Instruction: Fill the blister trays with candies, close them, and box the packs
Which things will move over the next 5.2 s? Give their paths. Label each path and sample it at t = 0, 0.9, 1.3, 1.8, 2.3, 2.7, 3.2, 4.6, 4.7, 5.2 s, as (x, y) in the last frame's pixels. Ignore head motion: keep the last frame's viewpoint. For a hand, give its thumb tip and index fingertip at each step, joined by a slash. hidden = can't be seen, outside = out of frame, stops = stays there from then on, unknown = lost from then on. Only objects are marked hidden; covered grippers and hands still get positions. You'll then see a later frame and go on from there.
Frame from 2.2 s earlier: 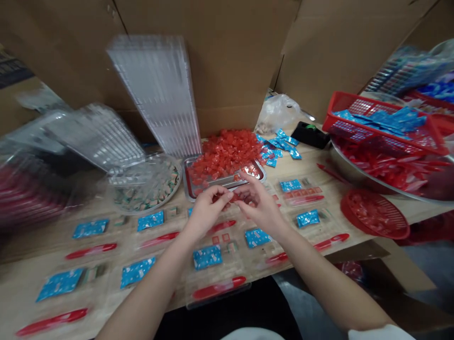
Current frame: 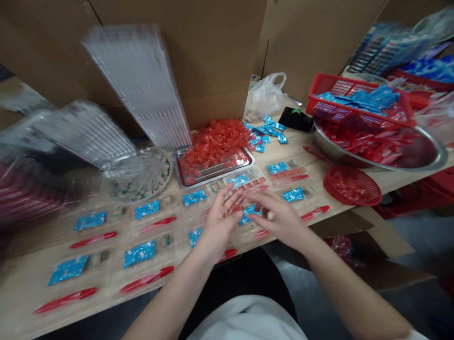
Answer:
red wrapped candy: (239, 194) (199, 223) (202, 224) hidden hidden hidden hidden hidden hidden hidden
red wrapped candy: hidden hidden (217, 171) (199, 206) (193, 234) (192, 225) (191, 227) hidden hidden hidden
red wrapped candy: hidden hidden hidden hidden hidden hidden hidden (195, 217) (194, 220) (185, 223)
left hand: (246, 211)/(234, 184) (200, 263)/(211, 249) (197, 260)/(208, 249) (194, 219)/(189, 205) (192, 234)/(190, 233) (194, 263)/(201, 255) (195, 259)/(202, 255) (192, 224)/(193, 216) (191, 225)/(193, 219) (187, 222)/(183, 220)
right hand: (255, 213)/(246, 198) (196, 224)/(198, 226) (215, 176)/(214, 178) (200, 200)/(204, 200) (200, 236)/(192, 230) (190, 230)/(194, 225) (195, 211)/(198, 208) (202, 221)/(186, 211) (200, 224)/(185, 213) (199, 231)/(181, 209)

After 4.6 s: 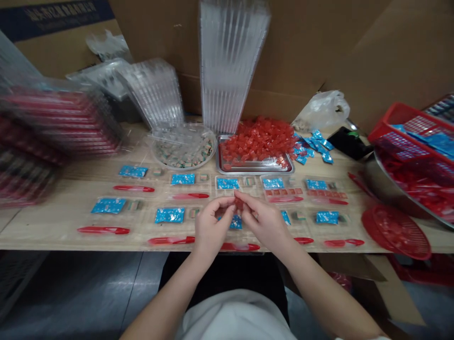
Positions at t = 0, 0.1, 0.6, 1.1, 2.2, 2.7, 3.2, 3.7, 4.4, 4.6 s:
clear plastic candy insert tray: (227, 210) (227, 210) (227, 210) (227, 210) (227, 210) (264, 217) (236, 189) (239, 193) stops
clear plastic candy insert tray: hidden hidden hidden hidden hidden hidden hidden hidden (172, 139) (198, 142)
red wrapped candy: hidden hidden hidden hidden hidden (262, 211) (235, 188) (238, 193) stops
red wrapped candy: hidden hidden hidden hidden hidden (250, 210) (227, 189) (229, 190) stops
red wrapped candy: (238, 202) (237, 204) (232, 204) (237, 209) (218, 208) (233, 208) (215, 188) (218, 190) (223, 193) (223, 193)
left hand: (234, 207)/(234, 200) (233, 208)/(234, 203) (232, 203)/(227, 200) (232, 207)/(237, 209) (214, 237)/(219, 235) (230, 227)/(233, 220) (222, 177)/(219, 170) (231, 209)/(240, 195) (174, 172)/(178, 170) (184, 165)/(180, 159)
right hand: (244, 208)/(231, 193) (242, 210)/(230, 195) (243, 216)/(242, 190) (240, 214)/(236, 204) (221, 208)/(219, 199) (286, 223)/(277, 210) (264, 194)/(260, 188) (265, 198)/(260, 194) (194, 133)/(189, 132) (229, 138)/(226, 138)

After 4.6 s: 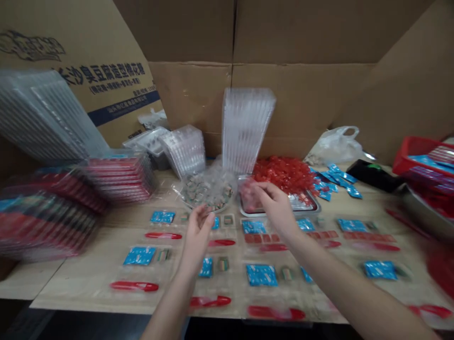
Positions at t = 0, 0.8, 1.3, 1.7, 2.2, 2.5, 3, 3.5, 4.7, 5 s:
clear plastic candy insert tray: (226, 192) (268, 254) (272, 266) stops
red wrapped candy: hidden hidden hidden (290, 190) (295, 226) (286, 261) stops
red wrapped candy: hidden hidden hidden hidden hidden hidden (283, 196) (289, 265) (276, 267) (278, 268)
left hand: (213, 213)/(207, 206) (257, 282)/(251, 252) (255, 219)/(256, 209) (259, 205)/(259, 197) (260, 302)/(269, 288) (264, 302)/(272, 288) (262, 301)/(273, 287) (280, 278)/(276, 258) (282, 272)/(275, 255) (273, 273)/(276, 263)
right hand: (253, 187)/(249, 186) (286, 239)/(277, 236) (293, 191)/(291, 190) (290, 191)/(286, 188) (299, 225)/(291, 219) (288, 267)/(285, 263) (287, 197)/(284, 194) (291, 258)/(289, 264) (289, 274)/(284, 274) (289, 277)/(286, 280)

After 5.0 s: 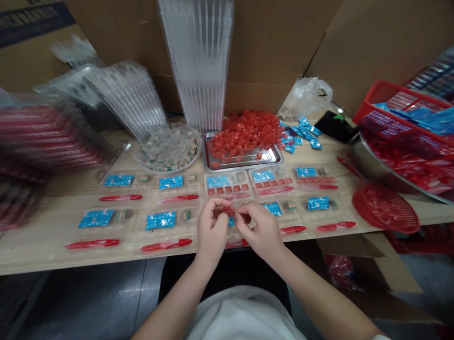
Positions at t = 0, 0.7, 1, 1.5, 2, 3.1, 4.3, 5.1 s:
red wrapped candy: (229, 211) (236, 219) (238, 227) (231, 204) stops
red wrapped candy: hidden hidden hidden hidden (259, 152) (234, 210) (224, 205) (224, 205)
red wrapped candy: hidden hidden hidden hidden hidden hidden (239, 155) (211, 207)
left hand: (225, 215)/(228, 206) (232, 217)/(236, 221) (234, 231)/(239, 229) (223, 238)/(232, 235) (223, 239)/(234, 232) (228, 215)/(233, 215) (220, 238)/(228, 233) (218, 236)/(226, 234)
right hand: (238, 216)/(235, 219) (242, 223)/(236, 213) (246, 229)/(239, 222) (238, 210)/(227, 205) (257, 156)/(254, 151) (236, 213)/(234, 208) (240, 157)/(239, 152) (217, 215)/(212, 213)

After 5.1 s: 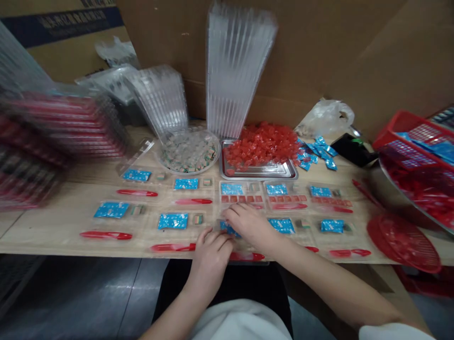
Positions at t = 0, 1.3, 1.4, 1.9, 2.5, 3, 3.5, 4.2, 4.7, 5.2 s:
clear plastic candy insert tray: (241, 216) (241, 216) (241, 216) (241, 216) (241, 216) (241, 216) (241, 216) (241, 216) (253, 223) (273, 239)
red wrapped candy: (260, 215) (260, 215) (260, 215) (260, 215) (260, 215) (260, 215) (260, 215) (260, 215) (285, 223) (316, 237)
red wrapped candy: (250, 215) (250, 215) (250, 215) (250, 215) (250, 215) (250, 215) (250, 215) (250, 215) (267, 222) (296, 236)
red wrapped candy: (240, 214) (240, 214) (240, 214) (240, 214) (240, 214) (240, 214) (240, 214) (240, 214) (252, 220) (279, 234)
red wrapped candy: (226, 215) (226, 212) (226, 212) (226, 212) (226, 212) (226, 212) (226, 212) (226, 212) (233, 219) (258, 233)
red wrapped candy: hidden (261, 219) (262, 221) (251, 228) (251, 243) (250, 241) (248, 237) (216, 210) (230, 221) (248, 234)
left hand: (230, 246)/(238, 245) (226, 220)/(230, 217) (231, 222)/(235, 215) (251, 234)/(248, 223) (254, 239)/(243, 231) (245, 245)/(246, 244) (236, 245)/(241, 239) (220, 241)/(226, 237) (245, 247)/(239, 211) (246, 241)/(249, 229)
right hand: (230, 224)/(226, 221) (261, 223)/(260, 218) (262, 226)/(260, 220) (259, 236)/(251, 226) (258, 252)/(254, 234) (255, 249)/(252, 224) (251, 242)/(248, 229) (258, 206)/(250, 192) (294, 232)/(288, 219) (307, 242)/(303, 226)

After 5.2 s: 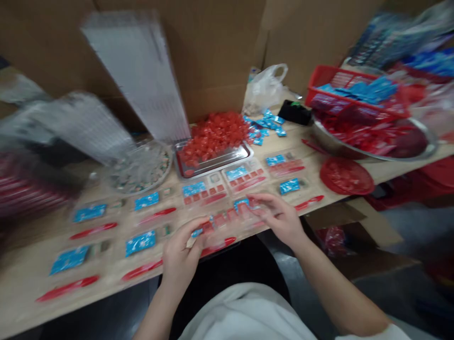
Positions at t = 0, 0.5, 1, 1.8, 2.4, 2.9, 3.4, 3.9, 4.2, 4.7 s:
clear plastic candy insert tray: (231, 221) (266, 220) (298, 201) (313, 204) (301, 200) (298, 200) (304, 197) stops
clear plastic candy insert tray: hidden hidden hidden hidden hidden hidden hidden (122, 158) (117, 118) (204, 216)
red wrapped candy: (255, 206) (290, 206) (320, 191) (344, 195) (326, 189) (319, 190) (312, 190) stops
red wrapped candy: (243, 212) (279, 212) (310, 194) (330, 199) (316, 191) (310, 194) (306, 193) stops
red wrapped candy: (231, 215) (268, 216) (301, 198) (318, 203) (307, 194) (301, 196) stops
red wrapped candy: (219, 221) (259, 220) (294, 201) (309, 206) hidden hidden (294, 198) stops
red wrapped candy: (207, 227) (253, 223) (291, 204) (307, 207) hidden hidden hidden hidden hidden (279, 204)
left hand: (203, 234)/(204, 222) (252, 219)/(248, 214) (292, 202)/(274, 185) (302, 210)/(295, 192) (296, 217)/(305, 199) (292, 223)/(302, 205) (198, 245)/(207, 228) (157, 240)/(163, 224) (147, 229)/(144, 213) (185, 215)/(182, 203)
right hand: (254, 212)/(250, 200) (298, 203)/(291, 198) (328, 190)/(327, 181) (352, 194)/(353, 188) (327, 190)/(323, 185) (323, 194)/(319, 189) (248, 188)/(242, 186) (120, 156)/(114, 154) (138, 125)/(137, 123) (229, 199)/(227, 191)

